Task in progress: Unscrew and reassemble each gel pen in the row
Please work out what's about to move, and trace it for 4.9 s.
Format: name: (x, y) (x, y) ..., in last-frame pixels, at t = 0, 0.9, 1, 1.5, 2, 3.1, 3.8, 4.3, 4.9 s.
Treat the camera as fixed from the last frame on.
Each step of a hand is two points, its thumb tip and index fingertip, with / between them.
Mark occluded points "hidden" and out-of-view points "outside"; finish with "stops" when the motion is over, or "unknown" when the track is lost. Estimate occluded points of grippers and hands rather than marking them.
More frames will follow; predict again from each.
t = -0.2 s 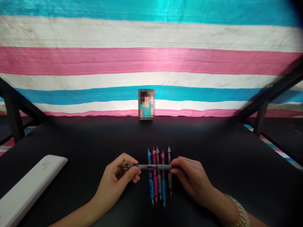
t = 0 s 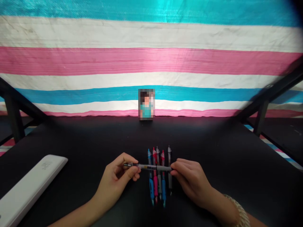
clear gel pen with gray grip: (149, 167) (132, 169) (132, 172) (133, 177) (133, 179) (127, 172) (109, 174) (109, 172) (109, 170)
light blue gel pen: (151, 176) (151, 176) (151, 176) (151, 176) (151, 176) (151, 176) (151, 176) (151, 176) (145, 178)
left hand: (140, 166)/(137, 166) (128, 149)/(126, 138) (128, 150)/(126, 139) (132, 154)/(128, 147) (132, 153)/(129, 147) (128, 149)/(125, 143) (116, 156)/(115, 149) (128, 155)/(134, 149) (144, 177)/(146, 180)
right hand: (172, 170)/(173, 177) (168, 180)/(159, 171) (169, 180)/(160, 171) (167, 181)/(159, 174) (168, 180)/(159, 174) (167, 180)/(158, 175) (168, 180)/(159, 176) (168, 178)/(159, 174) (170, 177)/(160, 174)

